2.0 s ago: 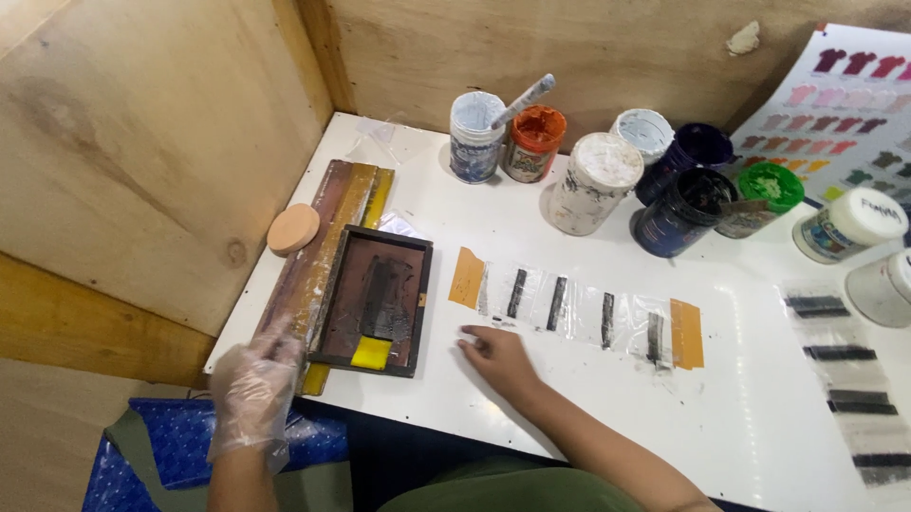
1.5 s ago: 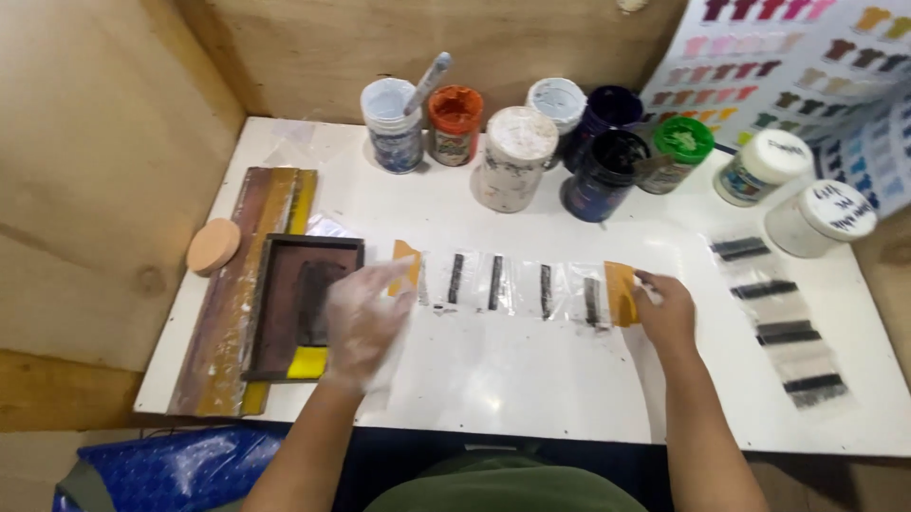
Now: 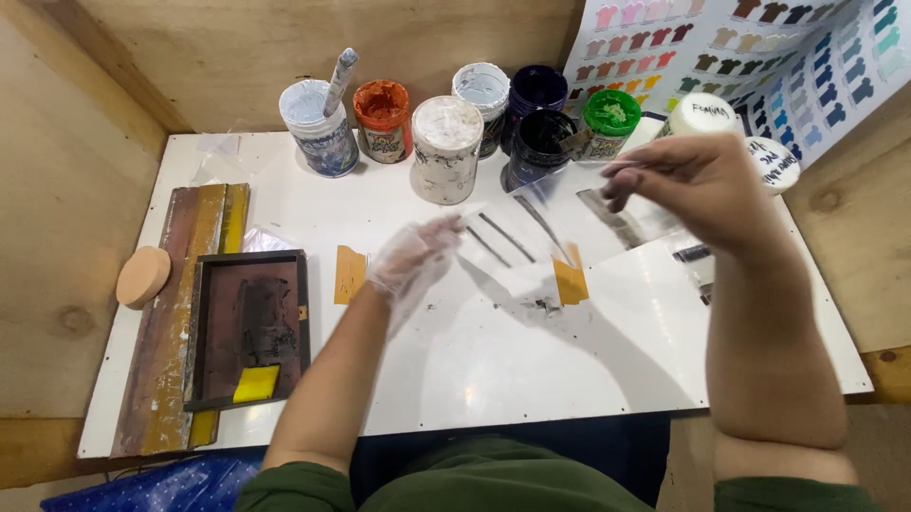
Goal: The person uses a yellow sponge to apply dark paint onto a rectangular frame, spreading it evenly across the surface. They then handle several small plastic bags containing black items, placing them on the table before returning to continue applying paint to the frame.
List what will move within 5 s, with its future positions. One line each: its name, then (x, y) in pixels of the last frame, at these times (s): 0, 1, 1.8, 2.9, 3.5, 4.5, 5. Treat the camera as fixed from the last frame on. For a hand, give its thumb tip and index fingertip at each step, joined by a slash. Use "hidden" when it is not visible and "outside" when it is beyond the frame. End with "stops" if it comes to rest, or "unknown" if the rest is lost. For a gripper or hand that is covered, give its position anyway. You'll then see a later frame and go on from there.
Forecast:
clear plastic strip with black printed bars: (548, 220) (702, 301) (710, 273) stops
blank clear plastic strip: (218, 155) (218, 155) (218, 155) (218, 155) (218, 155) (225, 153) (192, 154)
left hand: (451, 253)/(462, 219) (593, 288)/(599, 288) (681, 180)/(657, 183) (556, 267)/(551, 262) (281, 202)/(279, 208) (231, 178)/(232, 179) (214, 202)/(174, 184)
right hand: (622, 185)/(609, 170) (844, 303)/(839, 297) (784, 346)/(803, 332) (628, 290)/(630, 276) (417, 306)/(406, 298) (391, 357)/(379, 349) (391, 352)/(378, 346)

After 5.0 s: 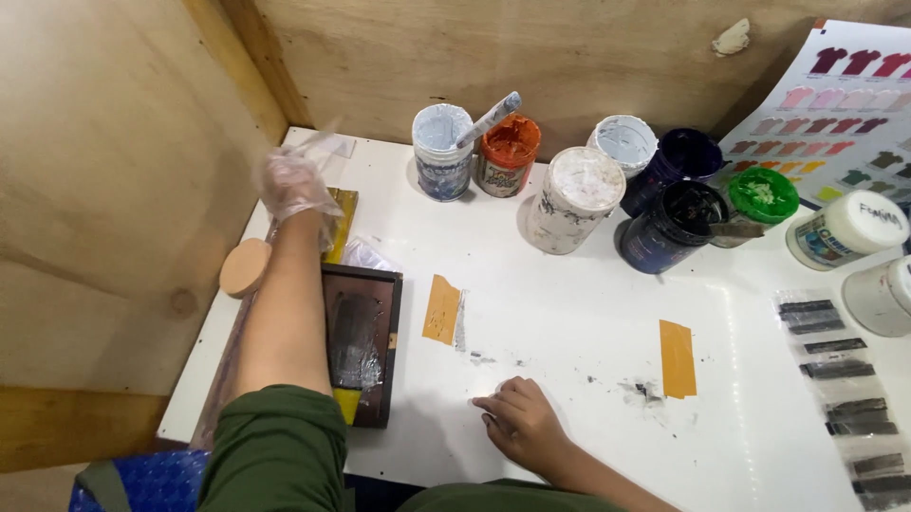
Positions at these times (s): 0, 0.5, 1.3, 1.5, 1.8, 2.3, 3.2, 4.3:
blank clear plastic strip: (313, 151) (294, 115) (525, 402) (567, 418) (552, 406) (617, 380) (556, 344) (565, 356)
left hand: (327, 205)/(295, 181) (246, 121)/(264, 120) (581, 453)/(561, 438) (485, 414)/(526, 387) (420, 382)/(471, 341) (538, 373)/(550, 360) (468, 316)/(468, 319) (488, 350)/(467, 303)
right hand: (486, 413)/(476, 404) (491, 410)/(481, 400) (597, 417)/(611, 373) (622, 409)/(644, 354) (632, 394)/(638, 328) (718, 362)/(715, 290) (671, 370)/(685, 332) (658, 364)/(658, 336)

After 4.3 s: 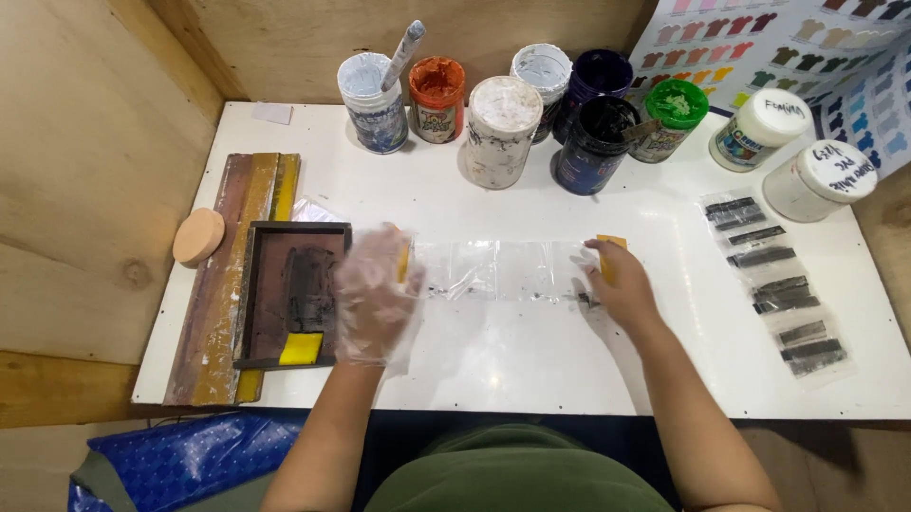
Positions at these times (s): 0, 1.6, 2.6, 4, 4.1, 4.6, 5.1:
dark rectangular screen-printing frame: (295, 294) (295, 294) (295, 294) (387, 274) (408, 265) (420, 259) (422, 257)
left hand: (419, 263)/(395, 225) (416, 377)/(415, 361) (281, 359)/(267, 353) (344, 313)/(338, 318) (363, 299)/(356, 303) (384, 297)/(371, 298) (384, 297)/(374, 305)
right hand: (590, 269)/(588, 245) (414, 290)/(421, 245) (589, 268)/(606, 239) (418, 303)/(438, 313) (438, 296)/(456, 308) (455, 281)/(470, 293) (458, 278)/(471, 288)

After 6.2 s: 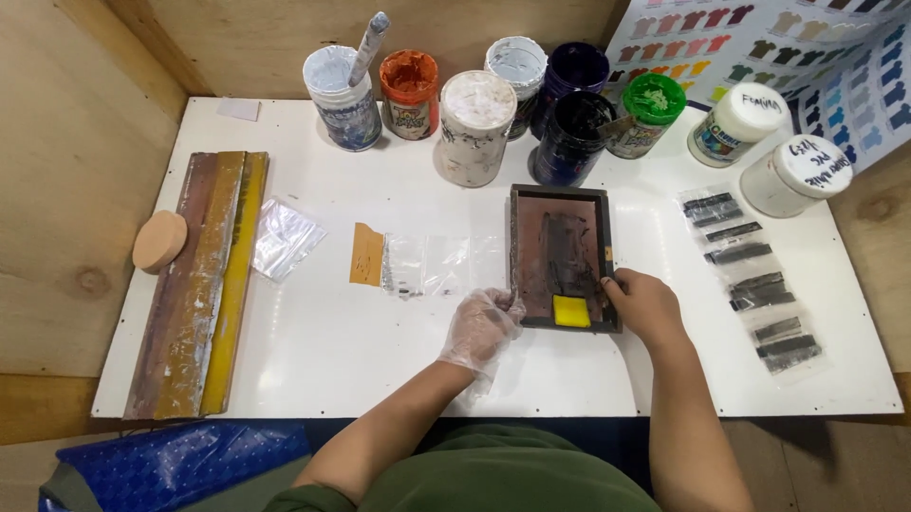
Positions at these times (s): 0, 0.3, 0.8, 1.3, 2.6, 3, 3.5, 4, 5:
small yellow sponge squeegee: (571, 310) (571, 310) (571, 310) (571, 310) (566, 306) (573, 308) (581, 317) (582, 316) (583, 295)
left hand: (533, 316)/(525, 304) (530, 315)/(520, 307) (532, 315)/(523, 307) (529, 315)/(520, 304) (527, 331)/(530, 313) (528, 334)/(533, 314) (534, 341)/(539, 325) stops
right hand: (605, 285)/(610, 287) (602, 284)/(609, 287) (599, 284)/(606, 291) (601, 279)/(610, 288) (570, 326)/(563, 298) (580, 320)/(561, 295) (591, 333)/(562, 310) (601, 308)/(572, 300) (567, 305)/(620, 303)

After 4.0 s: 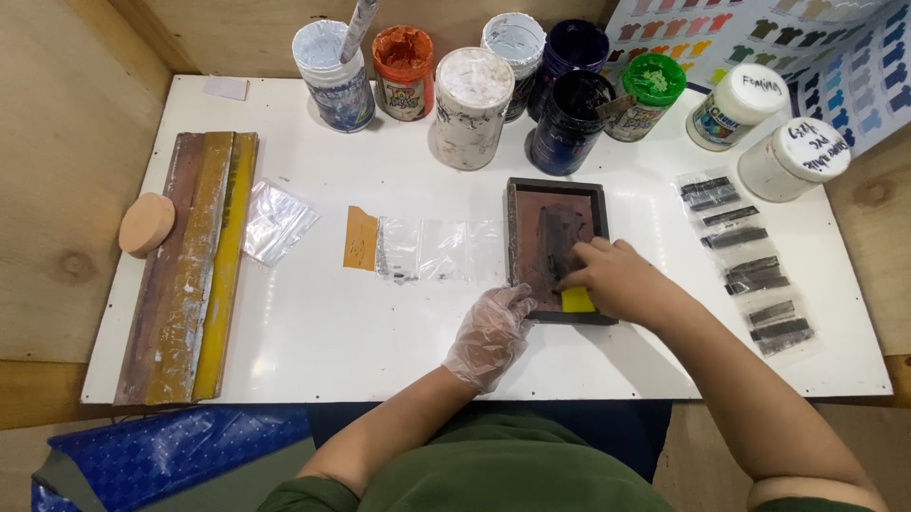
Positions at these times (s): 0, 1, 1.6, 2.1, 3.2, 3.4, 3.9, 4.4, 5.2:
dark rectangular screen-printing frame: (561, 250) (554, 247) (553, 248) (553, 248) (575, 257) (589, 263) (593, 250) (605, 259) (575, 255)
small yellow sponge squeegee: (576, 299) (578, 278) (578, 300) (582, 301) (603, 270) (620, 282) (628, 258) (638, 270) (613, 270)
left hand: (526, 325)/(531, 309) (528, 322)/(530, 309) (530, 322)/(532, 309) (529, 322)/(531, 310) (542, 333)/(546, 324) (547, 337)/(552, 326) (589, 331)/(587, 326) (578, 360)/(598, 327) (572, 339)/(574, 321)
right hand: (596, 290)/(566, 282) (561, 287)/(615, 286) (575, 301)/(617, 307) (593, 334)/(581, 300) (615, 279)/(615, 266) (635, 291)/(634, 278) (645, 264)/(647, 255) (656, 279)/(660, 268) (629, 272)/(632, 266)

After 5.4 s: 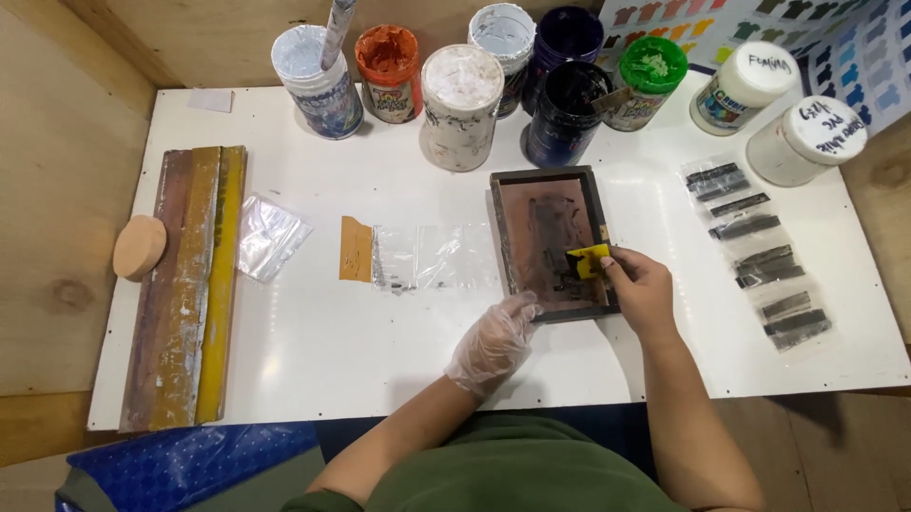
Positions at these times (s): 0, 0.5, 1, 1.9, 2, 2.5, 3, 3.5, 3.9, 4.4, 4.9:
dark rectangular screen-printing frame: (555, 243) (549, 245) (554, 254) (556, 256) (557, 256) stops
small yellow sponge squeegee: (588, 256) (581, 259) (581, 269) (582, 271) (588, 265) (577, 293) (580, 294) (580, 294) (583, 267) (564, 270) (583, 287)
left hand: (551, 322)/(552, 305) (544, 314)/(542, 299) (545, 326)/(540, 311) (533, 331)/(536, 316) (533, 330)/(536, 315) (542, 331)/(544, 321) (548, 331)/(546, 321) (544, 332)/(541, 325) (548, 335)/(544, 332) (541, 336)/(538, 331) (540, 335)/(538, 325)
right hand: (605, 258)/(607, 249) (600, 262)/(598, 252) (595, 277)/(595, 268) (598, 276)/(599, 269) (603, 274)/(605, 265) (590, 300)/(585, 289) (592, 300)/(590, 290) (595, 300)/(593, 289) (599, 276)/(595, 265) (579, 276)/(572, 263) (600, 290)/(593, 277)

